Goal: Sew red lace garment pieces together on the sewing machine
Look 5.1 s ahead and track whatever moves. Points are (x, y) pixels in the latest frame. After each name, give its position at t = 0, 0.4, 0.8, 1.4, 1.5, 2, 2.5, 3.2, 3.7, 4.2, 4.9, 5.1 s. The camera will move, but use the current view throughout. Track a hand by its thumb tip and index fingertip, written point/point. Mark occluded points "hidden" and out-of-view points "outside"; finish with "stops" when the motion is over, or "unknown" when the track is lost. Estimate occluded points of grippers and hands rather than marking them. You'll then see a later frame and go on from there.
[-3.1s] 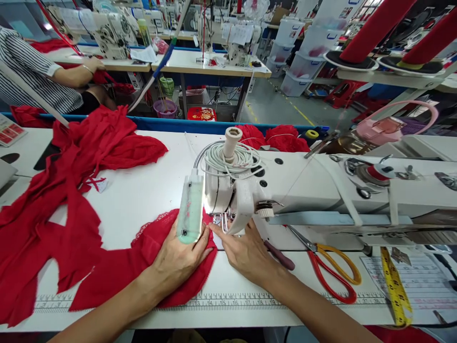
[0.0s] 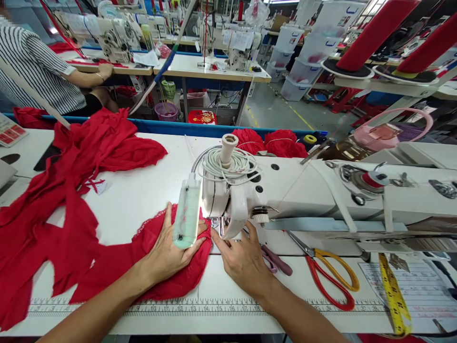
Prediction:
red lace bra garment: (149, 248) (146, 247) (147, 246) (150, 238) (150, 234) (140, 244) (151, 231) (145, 251) (139, 249) (160, 230) (147, 222) (152, 219)
left hand: (201, 237)/(210, 228) (204, 240)/(209, 232) (204, 247)/(208, 236) (200, 237)/(207, 227) (200, 234)/(207, 226) (186, 230)/(196, 219) (183, 251)/(186, 245) (183, 282)/(191, 274) (170, 276)/(173, 264) (164, 264)/(177, 244) (171, 250)/(190, 238) (189, 243)/(196, 236)
right hand: (229, 243)/(210, 228) (228, 238)/(210, 228) (229, 241)/(208, 224) (229, 239)/(207, 221) (229, 238)/(207, 223) (231, 237)/(223, 243) (218, 240)/(218, 248) (197, 248)/(189, 246) (179, 254)/(172, 251) (226, 293)/(219, 274) (244, 273)/(232, 258) (220, 247)/(208, 233)

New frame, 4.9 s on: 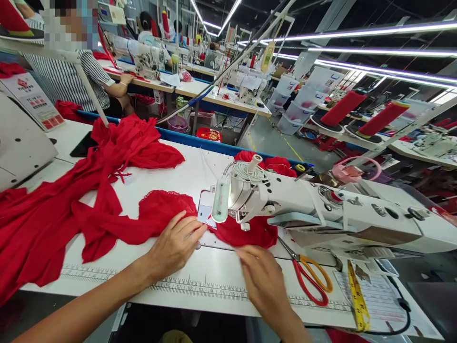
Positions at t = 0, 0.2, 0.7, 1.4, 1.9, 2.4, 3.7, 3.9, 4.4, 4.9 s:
left hand: (190, 236)/(207, 228) (204, 233)/(210, 228) (211, 220)/(213, 224) (202, 227)/(214, 227) (205, 227)/(214, 228) stops
right hand: (249, 258)/(240, 245) (228, 240)/(219, 228) (228, 229)/(220, 223) (229, 229)/(229, 236) (225, 225)/(228, 236) (226, 225)/(226, 234) (225, 225)/(226, 234) (223, 226)/(224, 228) (222, 227)/(220, 227) (222, 228)/(221, 225)

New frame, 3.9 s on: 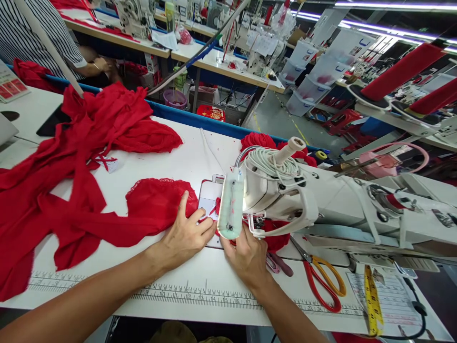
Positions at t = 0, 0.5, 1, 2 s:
right hand: (228, 226)/(228, 227) (226, 227)/(223, 225) (226, 228)/(225, 223) (228, 238)/(224, 232)

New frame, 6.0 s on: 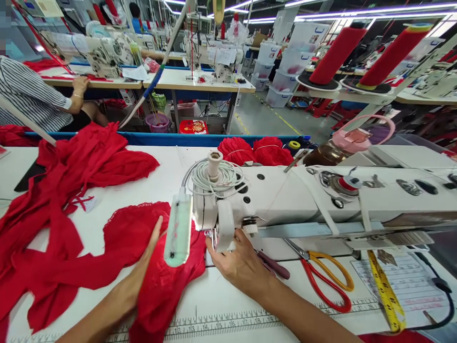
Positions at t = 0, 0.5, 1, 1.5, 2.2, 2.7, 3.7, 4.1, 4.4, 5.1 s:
red lace bra garment: (156, 250) (139, 251) (138, 247) (140, 245) (138, 243) (138, 245) (138, 247) (137, 246) (134, 241) (133, 241)
right hand: (222, 246)/(208, 242) (220, 247)/(211, 247) (222, 248)/(210, 245) (223, 251)/(214, 253) (223, 251)/(210, 247) (223, 250)/(209, 242) (221, 251)/(218, 258) (217, 250)/(209, 242) stops

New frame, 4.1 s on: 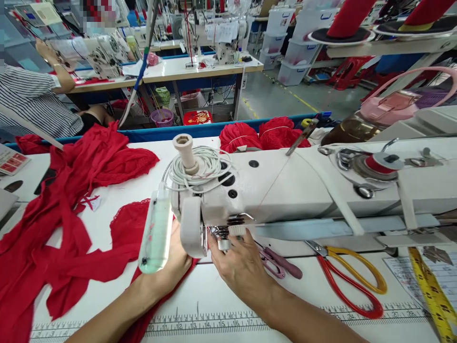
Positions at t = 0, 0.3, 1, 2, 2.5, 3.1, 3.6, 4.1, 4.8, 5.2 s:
red lace bra garment: (134, 243) (130, 239) (129, 239) (126, 238) (138, 245) (141, 243) (138, 238) (140, 236) (134, 236) (133, 239)
left hand: (194, 236)/(198, 238) (194, 236)/(200, 239) (190, 239)/(206, 238) (190, 241)/(203, 239) (192, 246)/(205, 235) (182, 249)/(201, 241) (184, 244)/(204, 235) (193, 249)/(199, 235) (189, 232)/(196, 230) (192, 242)/(182, 247)
right hand: (219, 246)/(210, 238) (223, 247)/(211, 235) (224, 247)/(211, 236) (222, 246)/(208, 236) (222, 241)/(221, 253) (218, 244)/(206, 236) (217, 244)/(208, 238) (217, 242)/(210, 241) (220, 240)/(222, 256) (221, 243)/(212, 243)

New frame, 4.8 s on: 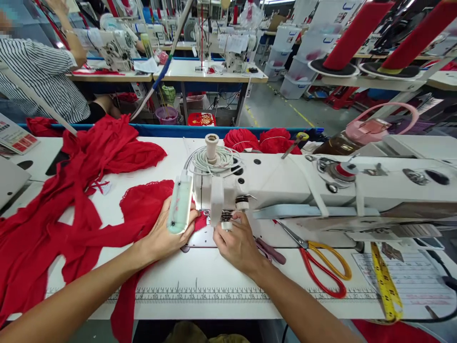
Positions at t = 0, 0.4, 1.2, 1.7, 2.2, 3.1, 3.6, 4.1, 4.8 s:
red lace bra garment: (146, 217) (146, 218) (148, 221) (149, 214) (148, 211) (148, 207) (145, 233) (171, 251) (178, 259)
left hand: (193, 218)/(199, 218) (196, 226)/(187, 231) (203, 235)/(196, 240) (199, 237)/(203, 229) (199, 236)/(200, 232) (199, 239)/(202, 222) (136, 216)/(148, 208) (166, 271)/(167, 246) (170, 270)/(180, 257)
right hand: (220, 227)/(220, 241) (220, 229)/(213, 229) (213, 232)/(211, 237) (215, 233)/(211, 239) (217, 234)/(207, 233) (217, 231)/(205, 223) (134, 282)/(135, 274) (310, 268)/(308, 253) (248, 246)/(243, 230)

